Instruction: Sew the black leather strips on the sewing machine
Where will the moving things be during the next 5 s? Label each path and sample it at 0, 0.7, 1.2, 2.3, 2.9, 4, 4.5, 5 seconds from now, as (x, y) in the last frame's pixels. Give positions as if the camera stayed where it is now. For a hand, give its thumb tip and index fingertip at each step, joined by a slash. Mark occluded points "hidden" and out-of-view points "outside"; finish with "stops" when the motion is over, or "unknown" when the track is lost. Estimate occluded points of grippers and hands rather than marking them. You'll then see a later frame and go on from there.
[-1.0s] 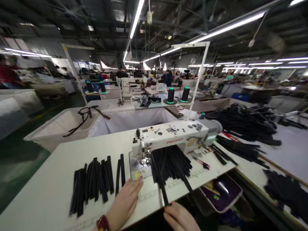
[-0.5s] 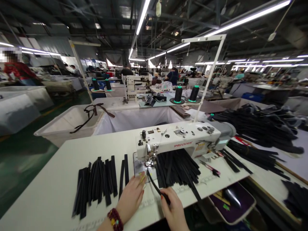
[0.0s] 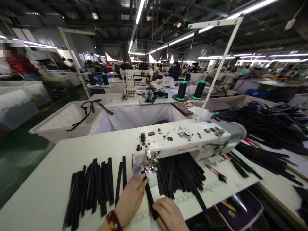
black leather strip: (150, 196) (148, 190) (148, 189) (146, 178) (145, 173) (145, 170) (137, 170) (129, 169)
left hand: (140, 190)/(149, 180) (140, 186)/(146, 176) (141, 186)/(146, 176) (142, 182)/(146, 172) (142, 180)/(145, 171) (143, 179)/(144, 168) unknown
right hand: (161, 213)/(153, 208) (154, 207)/(149, 204) (153, 209)/(149, 206) (149, 192)/(146, 189) (147, 178)/(143, 173) (206, 208)/(203, 202) (190, 179)/(189, 171) unknown

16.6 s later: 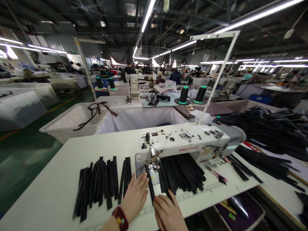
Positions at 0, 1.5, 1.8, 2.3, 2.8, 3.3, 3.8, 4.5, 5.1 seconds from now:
black leather strip: (151, 187) (147, 174) (146, 167) (145, 167) (145, 180) (144, 198) (150, 191) (150, 187) (151, 188)
left hand: (144, 188)/(150, 179) (143, 177)/(147, 169) (143, 177)/(147, 169) (142, 175)/(147, 169) unknown
right hand: (155, 210)/(152, 204) (151, 176)/(148, 174) (156, 199)/(151, 195) (155, 200)/(151, 197) (153, 199)/(151, 198) (151, 209)/(143, 205) (154, 204)/(149, 201) (159, 204)/(149, 194) (156, 215)/(153, 206)

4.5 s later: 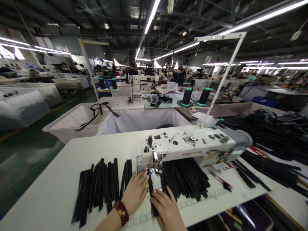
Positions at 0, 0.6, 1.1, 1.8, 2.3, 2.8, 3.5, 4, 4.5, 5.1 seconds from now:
black leather strip: (152, 191) (155, 197) (153, 187) (151, 174) (150, 170) (149, 175) (138, 170) stops
black leather strip: (169, 183) (169, 183) (169, 183) (169, 183) (169, 183) (169, 183) (160, 214) (153, 203) (152, 187) (153, 188)
left hand: (144, 187)/(150, 178) (145, 192)/(152, 182) (145, 186)/(150, 177) (146, 182)/(149, 173) (144, 179)/(148, 171) (141, 171)/(147, 170) (143, 205)/(153, 189) (145, 194)/(150, 185) (144, 186)/(150, 178) (145, 183)/(151, 175)
right hand: (161, 211)/(150, 200) (158, 223)/(155, 213) (157, 210)/(152, 202) (152, 184)/(149, 181) (158, 198)/(153, 192) (170, 200)/(171, 190) (170, 216)/(164, 203) (158, 213)/(153, 210) (153, 200)/(149, 198) (154, 196)/(150, 192)

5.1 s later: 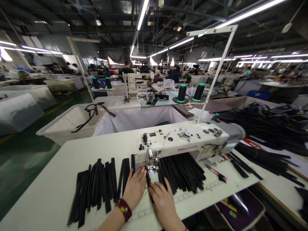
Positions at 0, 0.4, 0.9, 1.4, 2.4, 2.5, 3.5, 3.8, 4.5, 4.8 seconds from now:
black leather strip: (149, 184) (149, 183) (151, 190) (150, 184) (146, 174) (147, 174) (141, 166) (140, 164) (144, 200) (146, 196)
left hand: (143, 180)/(148, 172) (143, 179)/(148, 172) (144, 191)/(149, 181) (143, 185)/(148, 175) (143, 178)/(147, 170) (143, 178)/(147, 170) unknown
right hand: (152, 192)/(148, 189) (151, 193)/(148, 189) (156, 217)/(152, 208) (151, 204)/(150, 199) (149, 175)/(145, 171) (149, 174)/(145, 170) (153, 200)/(150, 200) (152, 202)/(150, 201) (147, 218)/(146, 218) (148, 220)/(144, 208)

